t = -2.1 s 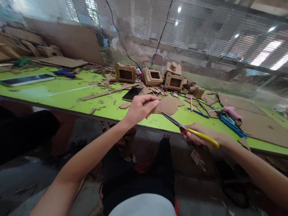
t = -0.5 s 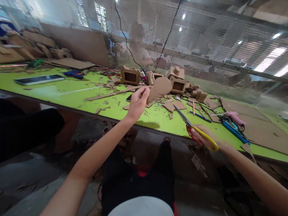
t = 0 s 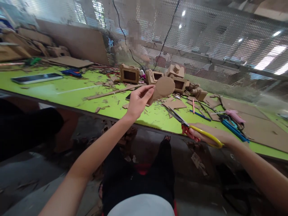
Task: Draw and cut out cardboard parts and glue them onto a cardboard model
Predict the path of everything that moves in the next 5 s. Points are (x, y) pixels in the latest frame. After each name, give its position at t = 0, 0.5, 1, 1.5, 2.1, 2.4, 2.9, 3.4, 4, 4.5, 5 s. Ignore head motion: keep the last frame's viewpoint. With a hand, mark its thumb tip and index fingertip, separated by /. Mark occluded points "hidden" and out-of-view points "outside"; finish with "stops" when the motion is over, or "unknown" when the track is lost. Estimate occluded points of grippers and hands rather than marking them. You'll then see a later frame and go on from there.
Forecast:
round cardboard cutout with tab: (162, 88) (162, 87) (154, 87) (153, 92) (148, 91) stops
red and yellow scissors: (189, 127) (182, 121) (187, 124) stops
slim blue craft knife: (200, 115) (200, 115) (198, 114) (185, 101) (166, 99) (164, 101) (161, 101) (161, 101) stops
left hand: (155, 89)/(155, 88) (160, 92)/(158, 92) (156, 94)/(153, 89) (154, 99)/(152, 90) (151, 95)/(149, 90) (151, 94)/(148, 90) (151, 93)/(145, 87) (151, 94)/(145, 87) (152, 95)/(146, 88) (152, 95)/(147, 88) (152, 95)/(148, 89)
right hand: (185, 132)/(193, 138) (178, 123)/(187, 124) (200, 117)/(201, 118) (181, 105)/(178, 103) (164, 100)/(164, 99) (164, 103)/(161, 97) (163, 104)/(159, 98) stops

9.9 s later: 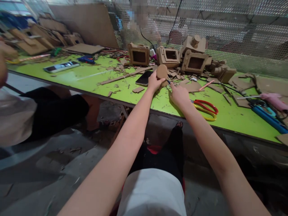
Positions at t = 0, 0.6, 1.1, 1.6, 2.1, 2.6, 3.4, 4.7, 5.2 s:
round cardboard cutout with tab: (162, 74) (163, 74) (157, 71) (170, 74) (175, 76) (175, 80) (175, 81) (163, 72) (163, 72)
slim blue craft knife: (170, 83) (170, 82) (175, 87) (180, 94) (180, 94) (180, 94) hidden (176, 88) (187, 76)
left hand: (164, 80)/(162, 70) (165, 80)/(163, 70) (161, 76)/(156, 70) (173, 80)/(169, 70) (175, 83)/(174, 72) (174, 85)/(174, 75) (173, 87)/(174, 77) (165, 75)/(161, 69) (166, 71)/(160, 67)
right hand: (174, 92)/(172, 82) (172, 91)/(171, 82) (178, 90)/(176, 84) (176, 85)/(179, 78) (175, 85)/(183, 80) (175, 88)/(179, 82) (175, 90)/(178, 80) (178, 90)/(181, 93) (190, 81)/(189, 82)

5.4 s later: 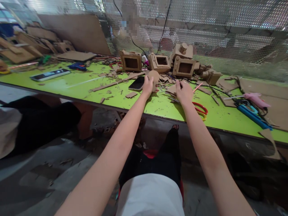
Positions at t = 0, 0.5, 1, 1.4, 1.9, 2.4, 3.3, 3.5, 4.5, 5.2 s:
slim blue craft knife: (180, 85) (170, 81) (163, 86) (163, 86) (163, 85) (163, 85) (161, 84) (161, 85) (160, 85) (159, 84)
left hand: (154, 74)/(152, 75) (158, 81)/(152, 79) (159, 82)/(154, 76) (159, 83)/(153, 75) (159, 82)/(154, 75) (160, 84)/(154, 75) (162, 83)/(154, 77) (161, 83)/(153, 78) (156, 83)/(150, 77) (157, 83)/(151, 77)
right hand: (177, 81)/(176, 85) (171, 85)/(169, 85) (167, 90)/(164, 84) (167, 90)/(164, 84) (167, 91)/(164, 84) (167, 91)/(164, 85) (165, 89)/(163, 87) (165, 91)/(162, 86) (164, 94)/(161, 85) (163, 92)/(162, 84)

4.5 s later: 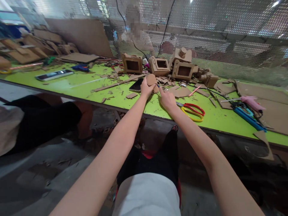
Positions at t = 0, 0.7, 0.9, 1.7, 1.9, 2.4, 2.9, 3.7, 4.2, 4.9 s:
round cardboard cutout with tab: (152, 81) (152, 80) (154, 81) (159, 83) (160, 83) (158, 83) (157, 83) (161, 83) stops
slim blue craft knife: (159, 87) (159, 86) (167, 83) (167, 80) (167, 80) (175, 82) (171, 83) (171, 82) (169, 81) (175, 82)
left hand: (156, 85)/(150, 79) (157, 85)/(150, 79) (158, 85)/(152, 78) (164, 87)/(159, 78) (163, 87)/(159, 78) (160, 88)/(157, 79) (159, 88)/(157, 79) (162, 89)/(161, 79) (164, 89)/(163, 80) (161, 89)/(161, 81)
right hand: (163, 95)/(160, 87) (162, 93)/(161, 85) (165, 88)/(166, 83) (166, 88)/(164, 84) (167, 88)/(166, 84) (172, 86)/(174, 85) (168, 86)/(170, 86) (164, 89)/(169, 87) (164, 90)/(167, 86) (171, 88)/(173, 86)

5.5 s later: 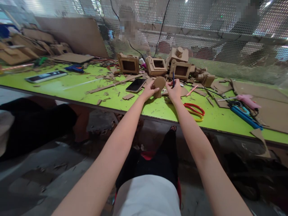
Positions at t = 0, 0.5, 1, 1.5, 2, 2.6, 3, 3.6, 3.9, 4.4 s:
round cardboard cutout with tab: (160, 84) (161, 84) (168, 84) (158, 76) (160, 77) (163, 78) (161, 79) (163, 80) (171, 79) (168, 80)
slim blue craft knife: (173, 80) (174, 80) (181, 79) (180, 86) (179, 94) stops
left hand: (160, 89)/(160, 81) (155, 80)/(160, 86) (162, 92)/(161, 91) (157, 86)/(156, 87) (157, 87)/(155, 88) (155, 74)/(157, 88) (162, 82)/(155, 88) (159, 75)/(156, 91) (157, 75)/(158, 94) (161, 83)/(158, 92)
right hand: (167, 84)/(170, 83) (167, 85)/(170, 82) (174, 84)/(177, 81) (172, 88)/(173, 83) (162, 88)/(163, 92) (162, 85)/(166, 89) (159, 84)/(163, 90) (157, 83)/(163, 93) (163, 83)/(166, 91) (163, 82)/(164, 92)

